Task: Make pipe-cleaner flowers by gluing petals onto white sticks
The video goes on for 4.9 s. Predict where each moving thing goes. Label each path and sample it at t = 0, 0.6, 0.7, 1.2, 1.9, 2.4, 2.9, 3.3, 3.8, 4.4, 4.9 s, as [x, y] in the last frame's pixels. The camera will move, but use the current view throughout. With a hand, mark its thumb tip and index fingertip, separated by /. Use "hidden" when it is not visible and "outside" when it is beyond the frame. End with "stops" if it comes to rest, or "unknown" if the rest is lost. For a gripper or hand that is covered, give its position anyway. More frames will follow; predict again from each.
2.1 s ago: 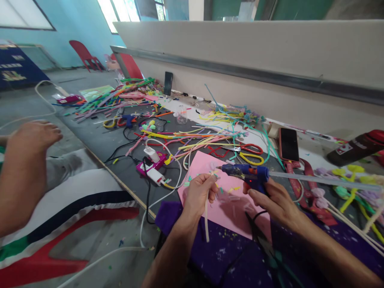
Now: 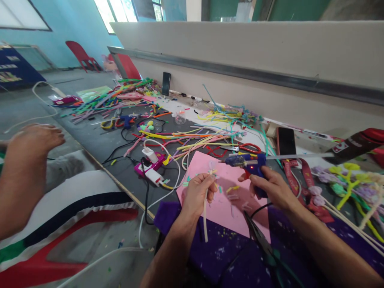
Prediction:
blue hot glue gun: [250, 162] [239, 169] stops
lilac pipe-cleaner flower on white stem: [205, 200] [212, 202] [214, 203] [215, 204] [230, 194] stops
left hand: [215, 176]/[214, 186] [224, 183]/[223, 193] [226, 184]/[225, 195] [229, 186]/[228, 198] [232, 198]/[230, 207] [232, 199]/[230, 209] [233, 199]/[231, 209] [234, 197]/[231, 209] [233, 194]/[234, 206] [233, 193]/[236, 206] [232, 192]/[237, 203]
right hand: [250, 177]/[247, 180] [240, 188]/[237, 182] [238, 192]/[235, 186] [237, 192]/[233, 191] [247, 188]/[242, 188] [246, 189]/[240, 191] stops

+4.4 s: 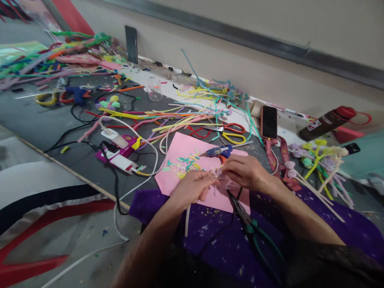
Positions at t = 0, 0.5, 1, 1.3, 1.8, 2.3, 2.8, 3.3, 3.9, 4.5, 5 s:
lilac pipe-cleaner flower on white stem: [213, 177] [214, 177] [214, 176] [195, 190] [200, 186] [206, 190] [207, 191] [207, 190] [206, 197] [206, 184] [221, 182]
left hand: [215, 176]/[218, 188] [215, 175]/[220, 185] [215, 174]/[219, 185] [211, 170]/[215, 177] [211, 172]/[210, 174] [214, 172]/[210, 180] [217, 174]/[212, 180] [215, 175]/[212, 182] [222, 188]/[222, 195] [210, 164]/[213, 163] [214, 164]/[216, 158]
right hand: [227, 173]/[222, 173] [227, 173]/[223, 174] [227, 172]/[222, 172] [233, 165]/[227, 157] [226, 167]/[224, 169] [212, 179]/[215, 154] [215, 174]/[214, 158] [216, 173]/[215, 157] [229, 173]/[222, 168] [217, 168]/[214, 166] [216, 171]/[216, 177]

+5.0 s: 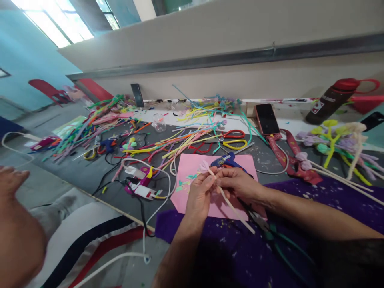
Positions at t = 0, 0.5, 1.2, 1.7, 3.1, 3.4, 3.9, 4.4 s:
lilac pipe-cleaner flower on white stem: [223, 192] [223, 196] [222, 197] [222, 198] [221, 196] [222, 198] [221, 198] [212, 203]
left hand: [213, 176]/[216, 170] [210, 177]/[213, 175] [213, 179]/[216, 178] [212, 178]/[215, 179] [213, 180]/[213, 178] [213, 181]/[214, 180] [211, 179]/[211, 179] [207, 179]/[210, 181]
right hand: [216, 183]/[217, 188] [214, 185]/[215, 190] [213, 185]/[215, 191] [213, 185]/[214, 193] [214, 183]/[216, 191] [213, 185]/[217, 192] [214, 184]/[219, 192] [227, 161]/[228, 170]

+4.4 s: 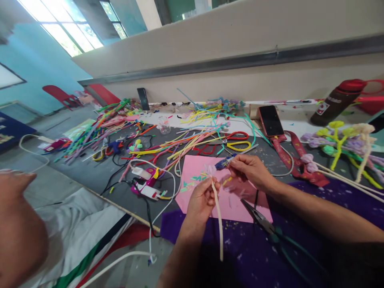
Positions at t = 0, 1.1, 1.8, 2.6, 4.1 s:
left hand: [212, 180]/[215, 181] [210, 179]/[212, 180] [214, 180]/[217, 182] [214, 180]/[218, 182] [217, 180]/[220, 187]
right hand: [231, 162]/[233, 171] [237, 179]/[238, 181] [234, 184]/[234, 185] [228, 182]/[228, 180] [226, 177]/[221, 177]

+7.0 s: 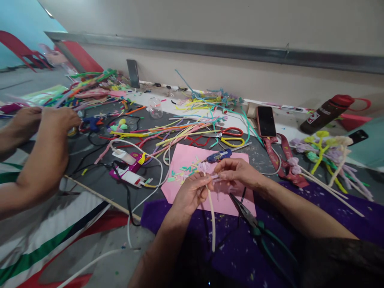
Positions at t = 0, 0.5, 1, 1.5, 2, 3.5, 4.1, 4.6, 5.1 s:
blue hot glue gun: [222, 155] [222, 155] [222, 155] [222, 155] [222, 155] [229, 142] [226, 163] stops
lilac pipe-cleaner flower on white stem: [211, 202] [214, 205] [210, 200] [210, 194] [213, 193] [208, 198] [204, 193] stops
left hand: [212, 177]/[211, 186] [216, 182]/[216, 191] [210, 175]/[209, 183] [205, 172]/[204, 177] [211, 175]/[210, 178] [207, 178]/[205, 180] [199, 173]/[199, 175] [201, 174]/[201, 177] [202, 174]/[202, 178]
right hand: [220, 175]/[218, 172] [222, 185]/[221, 185] [233, 156]/[232, 161] [212, 192]/[219, 197] [209, 188]/[215, 194] [232, 159]/[227, 151] [231, 181]/[226, 173] [229, 182]/[230, 177] [228, 180]/[231, 178]

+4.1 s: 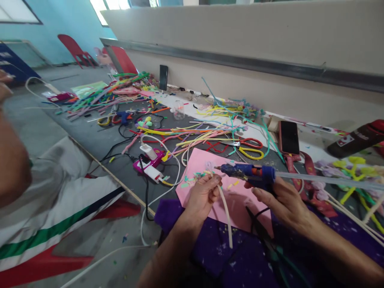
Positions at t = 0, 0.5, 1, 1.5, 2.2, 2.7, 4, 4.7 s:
blue hot glue gun: [251, 173] [250, 175] [249, 175] [249, 177] [246, 179] [241, 164] [237, 167] [237, 167]
lilac pipe-cleaner flower on white stem: [224, 200] [224, 200] [225, 200] [224, 200] [225, 202] [224, 208] [227, 207] [229, 201]
left hand: [221, 179]/[219, 181] [222, 179]/[220, 183] [223, 180]/[221, 184] [223, 179]/[220, 183] [222, 179]/[219, 184] [227, 185]/[224, 190] [239, 197]/[235, 209] [236, 199]/[228, 212]
right hand: [255, 193]/[248, 183] [253, 193]/[252, 189] [251, 191]/[253, 189] [252, 194]/[252, 192] [251, 195]/[247, 190] [245, 168]/[246, 175] [249, 184]/[248, 183] [245, 192]/[243, 194]

